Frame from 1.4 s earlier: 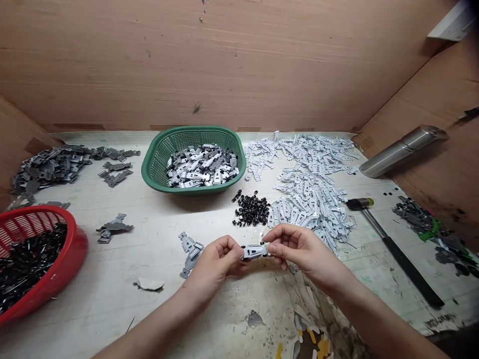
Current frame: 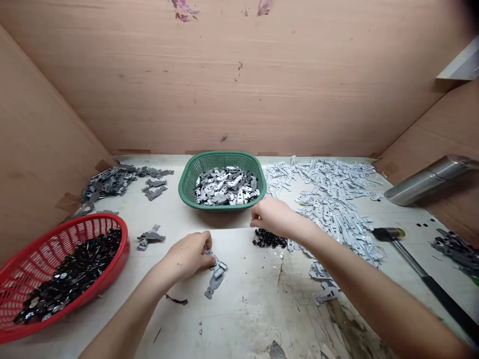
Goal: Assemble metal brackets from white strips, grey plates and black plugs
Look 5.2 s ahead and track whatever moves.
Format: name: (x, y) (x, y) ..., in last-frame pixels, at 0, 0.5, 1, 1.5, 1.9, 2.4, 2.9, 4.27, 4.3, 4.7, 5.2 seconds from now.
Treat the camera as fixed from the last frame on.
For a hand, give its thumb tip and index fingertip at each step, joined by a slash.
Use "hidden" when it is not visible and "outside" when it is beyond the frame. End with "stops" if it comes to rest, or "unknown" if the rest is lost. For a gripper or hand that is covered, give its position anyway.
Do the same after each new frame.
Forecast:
grey plate: (216, 279) (241, 252) (259, 275) (260, 280) (278, 288) (279, 280) stops
black axle plug: hidden hidden hidden (284, 264) (283, 266) (273, 277) (269, 279) stops
left hand: (213, 259)/(210, 251) (237, 255)/(238, 257) (255, 270)/(258, 261) (268, 290)/(267, 278) (268, 282)/(266, 271) (275, 273)/(267, 281) (266, 276)/(265, 284) (266, 274)/(261, 279) stops
right hand: (249, 217)/(257, 221) (268, 225)/(264, 229) (298, 269)/(292, 273) (292, 265)/(288, 269) (291, 268)/(287, 273) (288, 285)/(282, 291) (284, 277)/(278, 278) (298, 285)/(294, 291) (298, 285)/(294, 291) (302, 293)/(287, 288) (303, 303)/(285, 280)

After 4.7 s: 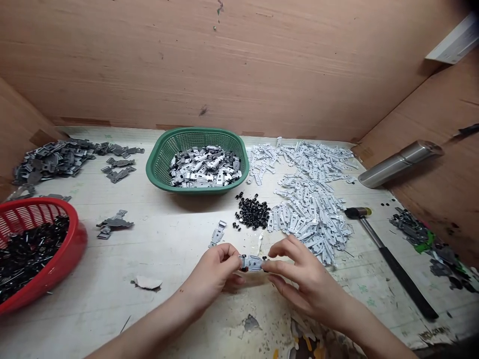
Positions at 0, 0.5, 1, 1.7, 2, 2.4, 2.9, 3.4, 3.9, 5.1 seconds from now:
grey plate: (254, 263) (254, 262) (255, 261) (255, 258) (254, 256) (255, 259) (255, 263) (255, 260) (241, 267) hidden
grey plate: (218, 233) (218, 233) (218, 233) (218, 233) (218, 233) (218, 233) (218, 233) (218, 233) (218, 233) (225, 254)
white strip: hidden hidden hidden hidden (287, 274) (265, 267) (256, 262) (256, 258) (243, 265) hidden
black axle plug: (264, 261) (265, 260) (267, 261) (264, 258) (263, 256) (265, 257) (266, 263) (266, 259) (255, 267) hidden
left hand: (245, 258)/(238, 264) (245, 256)/(238, 263) (246, 257)/(239, 265) (244, 252)/(235, 260) (243, 250)/(234, 258) (245, 254)/(236, 260) (248, 256)/(237, 263) (246, 253)/(238, 261) (258, 267)/(253, 265) (227, 238)/(220, 240)
right hand: (277, 274)/(263, 270) (277, 283)/(261, 263) (282, 279)/(266, 265) (302, 273)/(284, 268) (303, 272)/(298, 277) (284, 268)/(288, 272) (266, 262)/(276, 267) (270, 258)/(270, 266) (254, 269)/(261, 277) (244, 230)/(242, 236)

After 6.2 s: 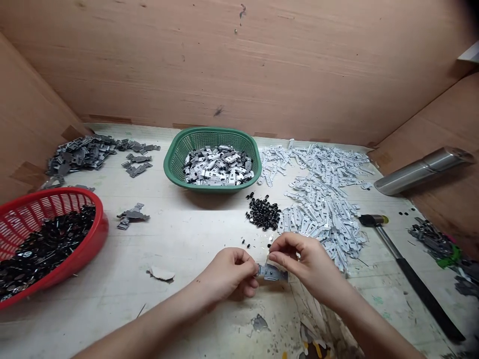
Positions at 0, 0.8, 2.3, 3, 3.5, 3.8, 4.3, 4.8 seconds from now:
grey plate: (272, 273) (271, 284) (268, 260) (265, 258) (265, 259) (265, 260) stops
white strip: hidden hidden hidden hidden hidden (289, 248) (291, 246) (266, 260)
black axle plug: (269, 248) (258, 276) (256, 259) stops
left hand: (259, 266)/(256, 271) (258, 274)/(253, 276) (260, 254)/(250, 261) (255, 250)/(246, 258) (255, 251)/(245, 258) (256, 251)/(246, 258) (257, 253)/(247, 260) (258, 254)/(250, 261)
right hand: (271, 253)/(273, 257) (264, 245)/(258, 244) (294, 242)/(286, 242) (289, 226)/(283, 214) (301, 233)/(289, 218) (304, 257)/(290, 251) (305, 250)/(294, 243) (280, 264)/(277, 261)

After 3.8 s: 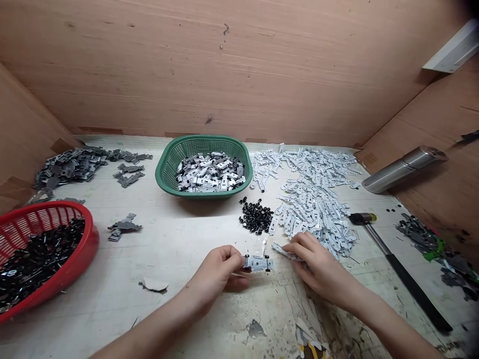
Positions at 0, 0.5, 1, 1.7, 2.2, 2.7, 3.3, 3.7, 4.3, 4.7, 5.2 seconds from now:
grey plate: (258, 263) (258, 263) (258, 266) (260, 267) (250, 272) (246, 270) (251, 276) (250, 276) (256, 281) (253, 278) (251, 268)
white strip: (282, 250) (283, 248) (259, 264) (260, 265) (251, 270) (247, 268) (251, 274) (250, 274) (256, 278) (254, 275) (251, 267)
black axle plug: (246, 262) (247, 262) (248, 264) (250, 264) (242, 265) (234, 267) (239, 271) (239, 269) (242, 275) (240, 273) (235, 261)
black axle plug: (267, 263) (267, 263) (269, 267) (270, 267) (261, 273) (256, 271) (259, 282) (260, 281) (265, 289) (264, 283) (261, 273)
left hand: (248, 256)/(240, 263) (250, 257)/(240, 265) (251, 258)/(243, 265) (254, 258)/(245, 266) (264, 270)/(257, 269) (256, 265)/(250, 277) (259, 272)/(253, 283) (260, 274)/(253, 283) (265, 278)/(256, 288) (263, 276)/(253, 286) (258, 262)/(251, 274)
right hand: (297, 258)/(284, 253) (296, 251)/(285, 245) (272, 267)/(269, 264) (273, 264)/(279, 264) (264, 267)/(264, 279) (264, 269)/(264, 278) (262, 270)/(261, 278) (263, 285)/(264, 285) (265, 274)/(266, 283) (267, 286)/(268, 288) (273, 292)/(271, 261)

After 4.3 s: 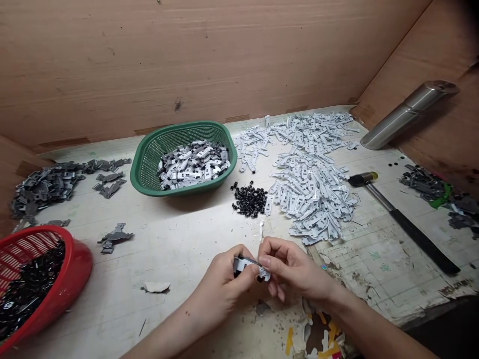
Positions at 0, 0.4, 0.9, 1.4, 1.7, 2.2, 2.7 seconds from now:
grey plate: (251, 268) (248, 266) (244, 257) (244, 259) (245, 260) (247, 264) (244, 256)
white strip: (251, 265) (248, 263) (244, 255) (244, 257) (245, 258) (247, 261) (244, 253)
black axle plug: (237, 265) (234, 263) (226, 253) (229, 256) (230, 258) (233, 262) hidden
black axle plug: (261, 274) (259, 269) (255, 260) (257, 260) (259, 259) (262, 266) (255, 258)
left hand: (260, 264)/(252, 275) (257, 262)/(249, 273) (251, 249)/(245, 263) (257, 253)/(247, 264) (257, 252)/(248, 265) (261, 259)/(252, 272) (250, 259)/(249, 253)
right hand: (259, 260)/(263, 267) (261, 272)/(265, 271) (269, 277)/(264, 246) (272, 285)/(253, 274) (269, 283)/(254, 274) (264, 266)/(273, 274) (259, 267)/(261, 256)

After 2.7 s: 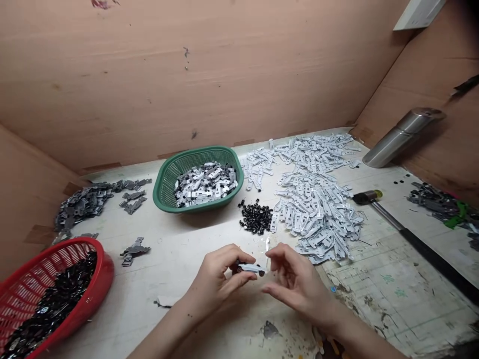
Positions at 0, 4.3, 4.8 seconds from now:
red basket of black parts: (51, 301) outside outside
heap of grey plates: (82, 205) hidden (168, 250)
left hand: (257, 273)/(256, 268) outside unknown

